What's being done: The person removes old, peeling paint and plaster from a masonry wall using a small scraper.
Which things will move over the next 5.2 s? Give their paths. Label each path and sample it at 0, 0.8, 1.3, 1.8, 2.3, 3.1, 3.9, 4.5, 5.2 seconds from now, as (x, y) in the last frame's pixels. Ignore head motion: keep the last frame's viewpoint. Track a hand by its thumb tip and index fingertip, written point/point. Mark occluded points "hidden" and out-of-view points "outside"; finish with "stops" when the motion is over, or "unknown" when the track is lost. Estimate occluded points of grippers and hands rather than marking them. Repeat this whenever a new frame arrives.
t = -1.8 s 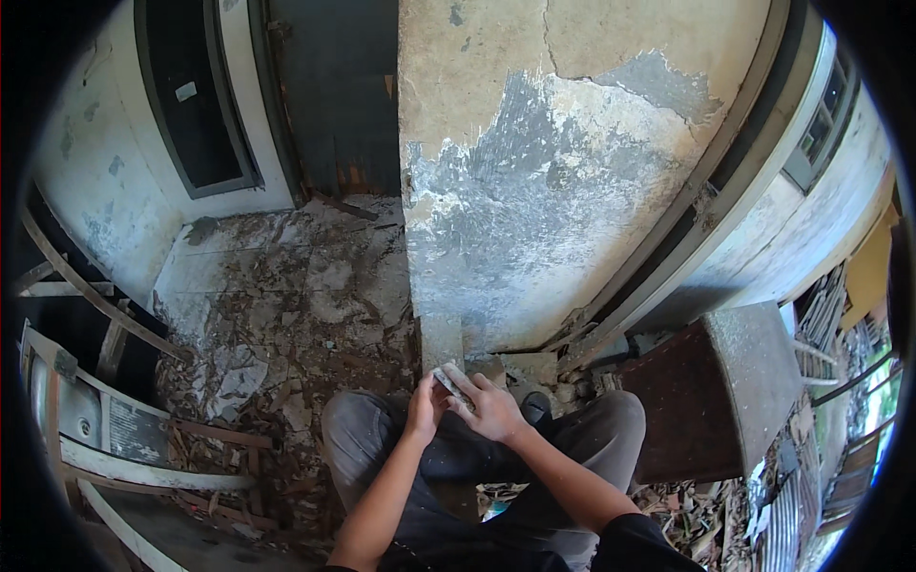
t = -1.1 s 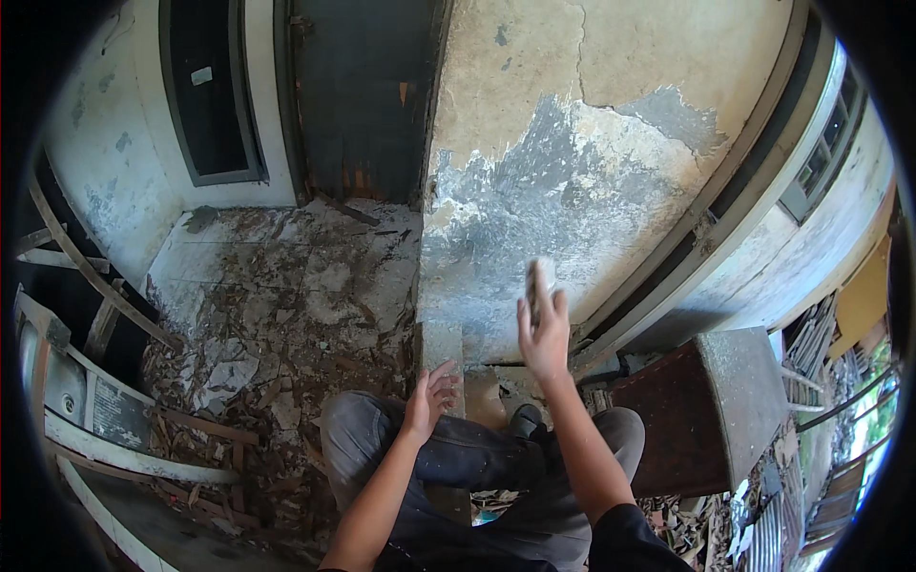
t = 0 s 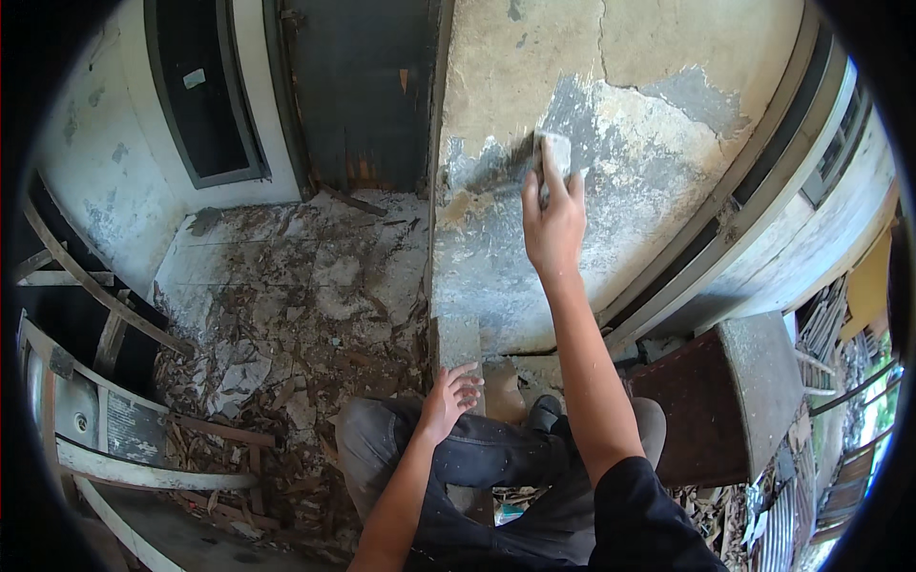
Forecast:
small flat gray scraper: (552, 156) (572, 142) (575, 96) (559, 149) (482, 385) (549, 229) (563, 145) stops
left hand: (444, 367)/(475, 367) (448, 366)/(476, 367) (448, 365)/(477, 367) (445, 367)/(472, 367) (463, 379)/(468, 369) (387, 350)/(394, 343) (398, 352)/(406, 347) stops
right hand: (531, 175)/(551, 138) (546, 157)/(563, 121) (551, 119)/(569, 86) (536, 172)/(548, 140) (478, 402)/(487, 365) (542, 229)/(537, 235) (553, 141)/(550, 152) (556, 136)/(553, 147) (556, 131)/(554, 139)

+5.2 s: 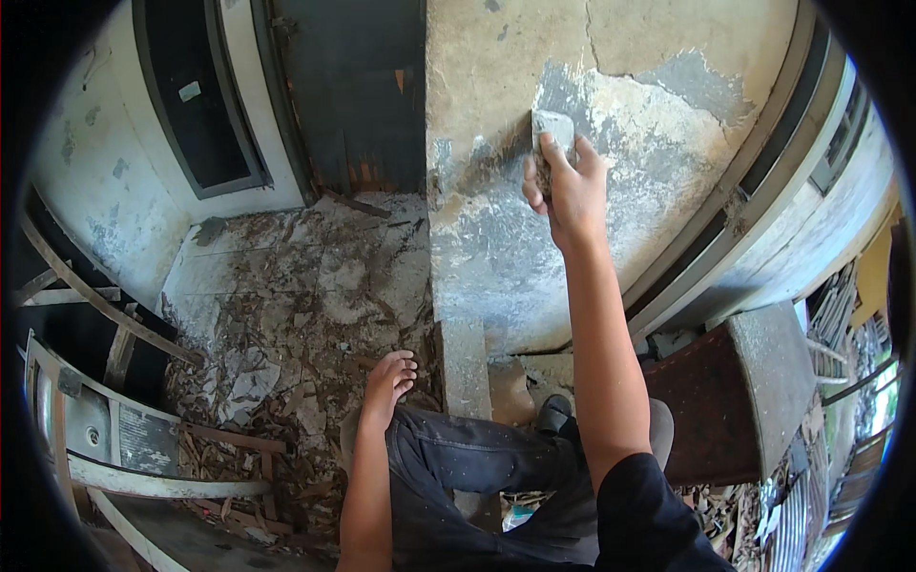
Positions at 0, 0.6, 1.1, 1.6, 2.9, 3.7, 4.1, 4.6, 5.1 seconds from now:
small flat gray scraper: (552, 137) (555, 129) (555, 121) (562, 119) (504, 208) (467, 352) (462, 349) (546, 237) (549, 153)
left hand: (402, 360)/(410, 355) (403, 359)/(410, 354) (401, 359)/(410, 354) (401, 359)/(410, 354) (397, 361)/(406, 355) (471, 369)/(465, 346) (436, 358)/(441, 349) (422, 406)/(419, 400) (422, 412)/(416, 411)
right hand: (549, 126)/(547, 135) (548, 124)/(546, 134) (549, 118)/(547, 125) (550, 114)/(548, 124) (512, 216)/(511, 214) (467, 382)/(480, 338) (457, 380)/(456, 338) (528, 264)/(538, 225) (517, 183)/(537, 138)

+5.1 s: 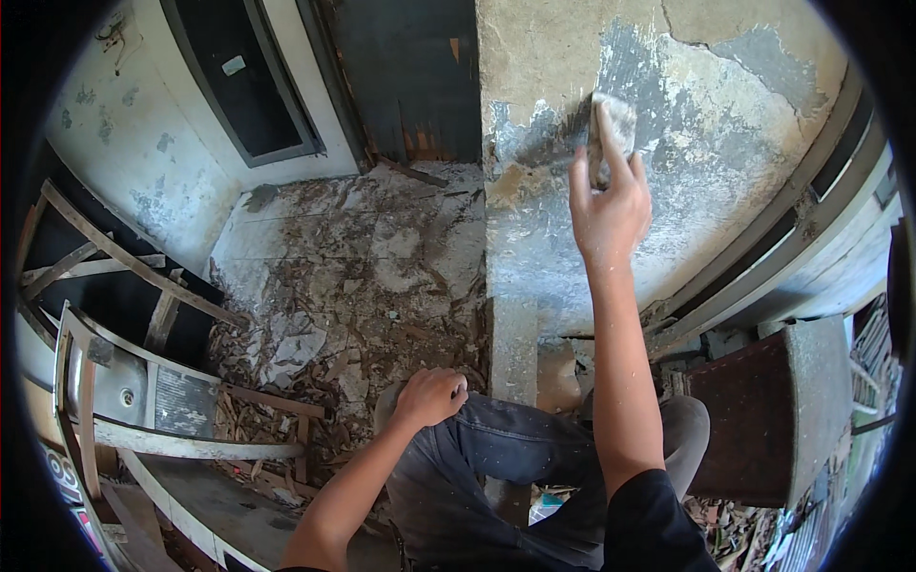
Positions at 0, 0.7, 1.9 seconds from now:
small flat gray scraper: (613, 129) (605, 138) (634, 67)
right hand: (578, 159)/(600, 112) (579, 161)/(598, 118) (610, 97)/(626, 61)

